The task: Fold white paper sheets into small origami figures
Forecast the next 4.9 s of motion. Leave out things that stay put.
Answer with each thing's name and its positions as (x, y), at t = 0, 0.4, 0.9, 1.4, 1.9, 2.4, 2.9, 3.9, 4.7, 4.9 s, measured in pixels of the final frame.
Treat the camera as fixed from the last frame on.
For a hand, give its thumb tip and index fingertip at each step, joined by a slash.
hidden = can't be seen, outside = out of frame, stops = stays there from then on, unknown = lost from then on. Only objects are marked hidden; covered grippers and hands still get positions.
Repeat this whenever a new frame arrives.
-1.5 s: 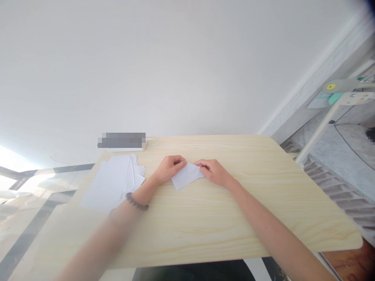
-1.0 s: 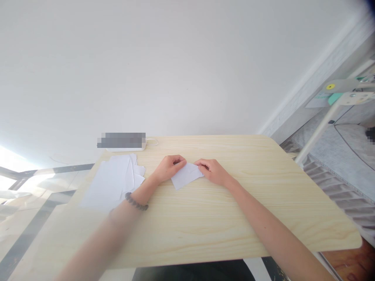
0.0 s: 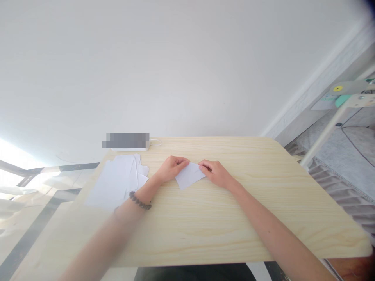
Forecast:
small folded white paper: (189, 175) (189, 173) (192, 171) (193, 172) (199, 167) (196, 156) (196, 156) (195, 158) stops
left hand: (188, 162)/(187, 171) (187, 161)/(191, 161) (182, 164)/(192, 164) (184, 165)/(192, 163) (190, 167)/(196, 164) (190, 168)/(194, 158) (192, 171)/(196, 162) (192, 173)/(200, 168) stops
right hand: (202, 167)/(199, 172) (203, 165)/(198, 164) (208, 162)/(203, 160) (206, 161)/(202, 160) (206, 161)/(203, 157) (200, 167)/(198, 167) (204, 161)/(203, 164) (203, 160)/(208, 163) (206, 163)/(206, 159) (211, 162)/(207, 157)

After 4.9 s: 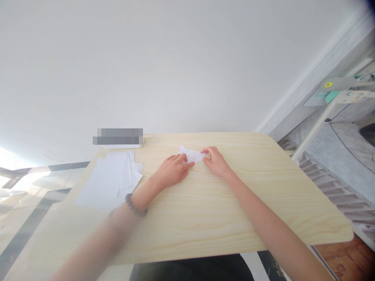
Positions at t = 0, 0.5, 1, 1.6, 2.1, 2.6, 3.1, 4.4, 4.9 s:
small folded white paper: (191, 155) (191, 155) (191, 155) (191, 156) (191, 156) (192, 156) (190, 158) (188, 171) (185, 168)
left hand: (187, 169)/(195, 165) (186, 169)/(194, 166) (185, 171)/(192, 168) (185, 171)/(192, 168) (185, 171)/(192, 169) (185, 171)/(192, 168) (184, 163)/(180, 156) (184, 162)/(185, 160) (185, 157)/(185, 159)
right hand: (206, 158)/(202, 153) (201, 159)/(202, 154) (197, 162)/(201, 154) (197, 163)/(200, 153) (207, 158)/(202, 152) (203, 158)/(202, 152) (197, 164)/(197, 160) (197, 162)/(192, 163) (196, 162)/(193, 161)

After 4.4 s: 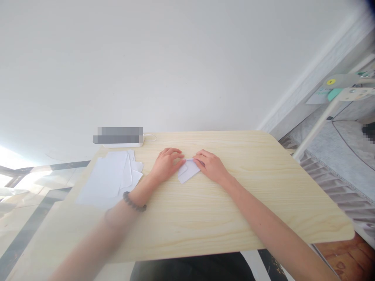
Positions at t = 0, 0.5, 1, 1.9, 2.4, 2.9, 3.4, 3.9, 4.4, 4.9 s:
left hand: (184, 161)/(185, 158) (185, 156)/(185, 158) (184, 156)/(185, 160) (185, 158)/(186, 160) (185, 158)/(186, 161) (187, 160)/(187, 164) (188, 160)/(188, 164) (189, 162)/(189, 166) (187, 158)/(186, 162) (189, 162)/(189, 166)
right hand: (197, 160)/(192, 161) (196, 161)/(193, 160) (195, 163)/(188, 160) (195, 166)/(186, 164) (192, 163)/(194, 169) stops

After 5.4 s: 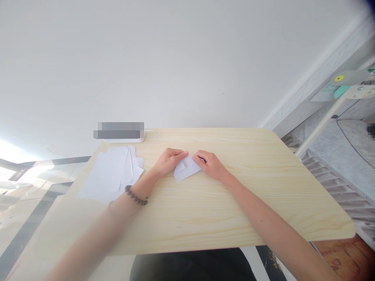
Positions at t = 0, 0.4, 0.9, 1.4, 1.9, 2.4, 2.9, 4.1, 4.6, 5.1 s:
small folded white paper: (186, 168) (190, 167) (191, 164) (189, 168) (189, 170) (197, 161) (190, 155) (189, 158) stops
left hand: (189, 153)/(182, 164) (190, 154)/(188, 163) (190, 156)/(188, 162) (189, 155)/(189, 161) (190, 157)/(190, 162) (189, 156)/(184, 167) (185, 153)/(185, 139) (182, 153)/(184, 150) (186, 158)/(186, 151) (184, 158)/(188, 152)
right hand: (195, 158)/(199, 165) (197, 155)/(198, 159) (199, 153)/(199, 157) (196, 157)/(197, 161) (196, 158)/(196, 162) (201, 151)/(199, 151) (199, 153)/(193, 152) (193, 161)/(192, 150) (194, 160)/(192, 151) (196, 159)/(192, 154)

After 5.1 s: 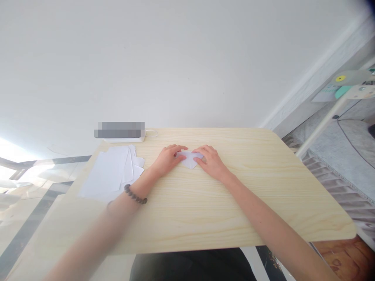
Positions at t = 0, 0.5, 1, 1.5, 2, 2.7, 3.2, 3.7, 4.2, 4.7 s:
left hand: (185, 157)/(188, 152) (184, 156)/(185, 156) (185, 158)/(187, 154) (184, 157)/(188, 155) (182, 155)/(183, 153) (179, 160)/(182, 160) (180, 162)/(182, 161) (183, 158)/(181, 150) (184, 159)/(187, 156) (183, 159)/(187, 156)
right hand: (196, 158)/(193, 153) (196, 159)/(191, 153) (196, 159)/(192, 151) (195, 158)/(192, 157) (196, 158)/(194, 151) (200, 161)/(195, 161) (200, 159)/(196, 160) (199, 158)/(197, 156) (196, 162)/(189, 158) (195, 162)/(190, 157)

